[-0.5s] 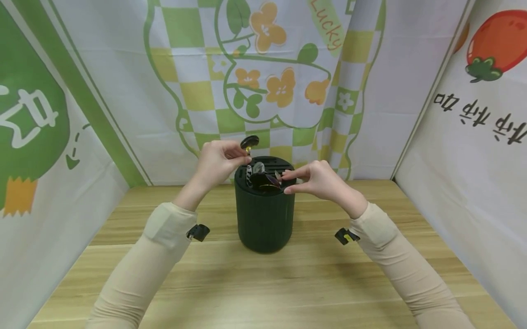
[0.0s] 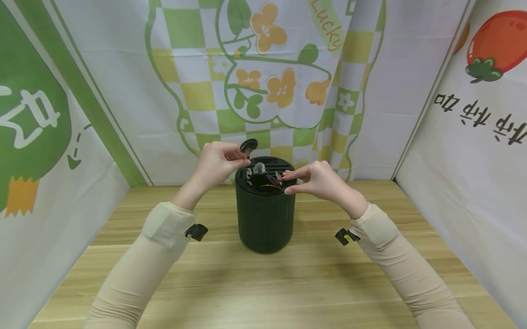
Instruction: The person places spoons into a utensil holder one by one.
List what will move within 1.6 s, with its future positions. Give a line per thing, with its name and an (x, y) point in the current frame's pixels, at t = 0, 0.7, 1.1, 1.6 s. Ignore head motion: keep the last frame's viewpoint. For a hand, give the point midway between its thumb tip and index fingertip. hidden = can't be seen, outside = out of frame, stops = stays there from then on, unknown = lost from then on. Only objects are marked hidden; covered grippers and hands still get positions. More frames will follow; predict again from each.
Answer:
left hand: (242, 163) (240, 166) (240, 170) (242, 174)

